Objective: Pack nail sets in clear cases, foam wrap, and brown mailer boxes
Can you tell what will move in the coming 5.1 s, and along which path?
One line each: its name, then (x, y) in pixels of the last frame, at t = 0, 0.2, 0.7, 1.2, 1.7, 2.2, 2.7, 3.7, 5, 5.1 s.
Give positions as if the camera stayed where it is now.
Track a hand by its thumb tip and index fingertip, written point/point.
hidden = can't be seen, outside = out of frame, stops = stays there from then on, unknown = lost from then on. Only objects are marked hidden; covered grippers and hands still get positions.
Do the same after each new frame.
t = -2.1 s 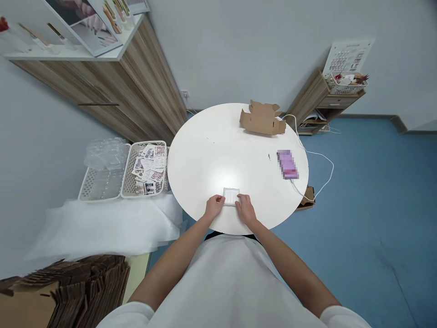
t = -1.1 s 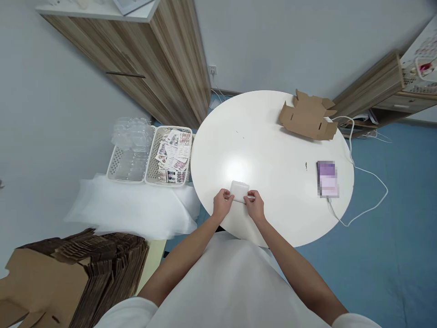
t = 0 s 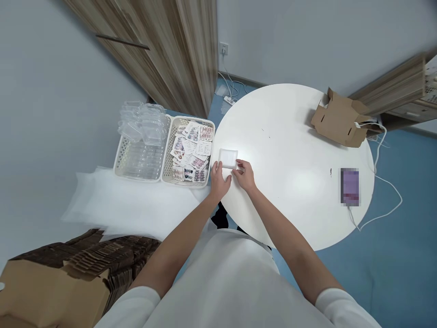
brown cardboard mailer box: (51, 294) (51, 294) (51, 294) (51, 294) (56, 305) (45, 305) (19, 321) (196, 267) (289, 211) (286, 210)
left hand: (229, 176)/(222, 161) (231, 182)/(224, 168) (239, 227)/(235, 218) (195, 264)/(191, 252) outside outside outside (148, 326)/(114, 314) (269, 214)/(269, 208) (265, 208)/(264, 203)
right hand: (235, 170)/(237, 160) (241, 179)/(244, 168) (265, 215)/(261, 207) (226, 231)/(223, 225) (93, 295)/(85, 282) (59, 292)/(69, 287) outside/(110, 310) (210, 281)/(204, 249) (316, 229)/(317, 213) (317, 227)/(318, 212)

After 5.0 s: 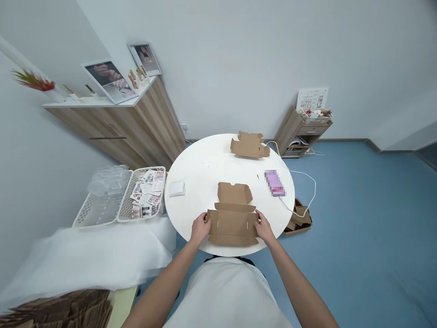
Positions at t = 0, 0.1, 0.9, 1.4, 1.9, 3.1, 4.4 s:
brown cardboard mailer box: (233, 217) (231, 217) (227, 208) (228, 208) (224, 212) (219, 215) (219, 217)
left hand: (209, 221)/(211, 217) (207, 218)/(208, 215) (219, 236)/(222, 229) (221, 232)/(224, 207) (218, 236)/(210, 210) (203, 224)/(202, 216) (211, 230)/(208, 225)
right hand: (256, 223)/(255, 210) (256, 221)/(256, 209) (244, 195)/(247, 189) (243, 204)/(248, 193) (236, 235)/(234, 209) (229, 237)/(228, 210) (225, 242)/(226, 211)

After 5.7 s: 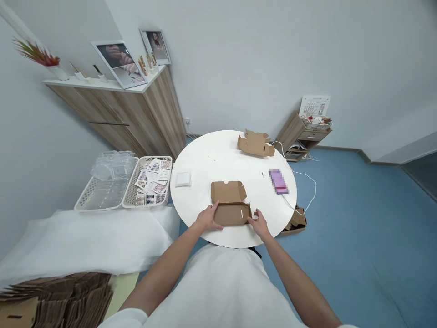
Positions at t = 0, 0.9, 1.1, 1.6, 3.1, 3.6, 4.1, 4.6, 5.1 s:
white foam-wrapped nail case: (183, 179) (183, 179) (183, 179) (183, 179) (178, 173) (188, 178) (242, 190) (256, 196) (260, 187)
brown cardboard mailer box: (231, 205) (233, 204) (234, 204) (240, 201) (243, 194) stops
left hand: (222, 229)/(218, 202) (221, 221)/(215, 208) (221, 222)/(220, 216) (227, 217)/(226, 211) (186, 187)/(180, 181) (194, 197)/(191, 197) (230, 207)/(228, 204) (236, 211)/(236, 210) (228, 204)/(225, 201)
right hand: (250, 217)/(258, 208) (250, 218)/(249, 216) (250, 218)/(250, 216) (254, 216)/(253, 213) (188, 180)/(192, 179) (203, 191)/(206, 190) (243, 205)/(244, 204) (250, 210)/(246, 208) (258, 207)/(256, 203)

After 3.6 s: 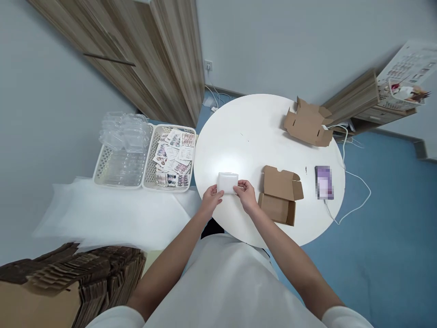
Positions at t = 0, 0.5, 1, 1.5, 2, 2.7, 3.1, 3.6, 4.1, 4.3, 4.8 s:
white foam-wrapped nail case: (227, 183) (313, 229) (329, 237) (370, 259) (370, 259) (370, 259) hidden hidden hidden hidden hidden
brown cardboard mailer box: (280, 196) (280, 196) (280, 196) (280, 196) (280, 196) (286, 191) (281, 204) (274, 205) (279, 208) (287, 210) (283, 204)
left hand: (223, 191)/(219, 186) (266, 212)/(262, 206) (268, 213)/(269, 210) (263, 206)/(257, 199) (262, 193)/(259, 193) (262, 180)/(269, 180) (255, 193)/(259, 194) (264, 211)/(251, 202) (268, 214)/(265, 203) (279, 213)/(269, 208) (270, 202)/(264, 195)
right hand: (236, 187)/(238, 184) (282, 214)/(282, 210) (284, 214)/(279, 209) (297, 215)/(294, 208) (300, 199)/(295, 193) (309, 197)/(302, 183) (310, 209)/(298, 200) (291, 213)/(292, 207) (299, 216)/(292, 210) (308, 206)/(300, 209) (305, 202)/(299, 207)

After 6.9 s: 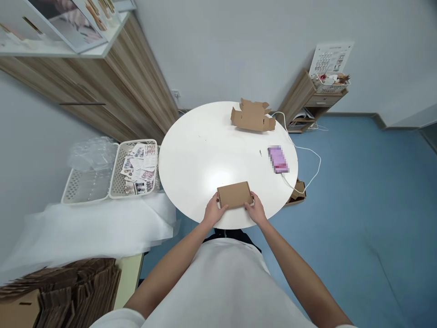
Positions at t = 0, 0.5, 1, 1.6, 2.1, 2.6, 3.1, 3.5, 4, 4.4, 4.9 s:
brown cardboard mailer box: (235, 195) (234, 198) (229, 197) (289, 205) (291, 190) (291, 190) (291, 190) hidden hidden hidden hidden
left hand: (226, 206)/(220, 192) (224, 209)/(217, 196) (226, 207)/(222, 199) (321, 208)/(316, 195) (329, 207)/(323, 197) (293, 198)/(287, 189) (201, 233)/(196, 224) (178, 240)/(173, 232) (120, 205)/(121, 195) (127, 192)/(129, 180) (121, 187)/(122, 179)
right hand: (246, 203)/(251, 192) (248, 208)/(249, 204) (252, 208)/(252, 199) (346, 219)/(344, 217) (341, 217)/(338, 211) (313, 192)/(307, 188) (221, 217)/(216, 208) (195, 218)/(190, 214) (149, 195)/(145, 194) (134, 188)/(132, 186) (137, 183)/(136, 184)

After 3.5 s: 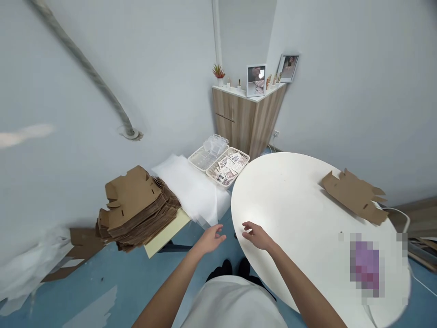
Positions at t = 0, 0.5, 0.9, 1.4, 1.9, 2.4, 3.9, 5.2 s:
nail set on white card: hidden hidden (217, 174) (217, 173) (225, 180) (250, 202) (255, 210) (243, 194)
left hand: (225, 235)/(223, 226) (210, 181)/(213, 175) (213, 176)/(218, 170) (214, 170)/(217, 167) (221, 178)/(223, 178) (246, 201)/(245, 201) (247, 212)/(253, 201) (238, 201)/(240, 189)
right hand: (244, 232)/(242, 225) (226, 188)/(224, 185) (218, 176)/(217, 174) (222, 175)/(221, 175) (231, 178)/(232, 180) (259, 203)/(258, 200) (257, 220)/(263, 207) (242, 201)/(250, 193)

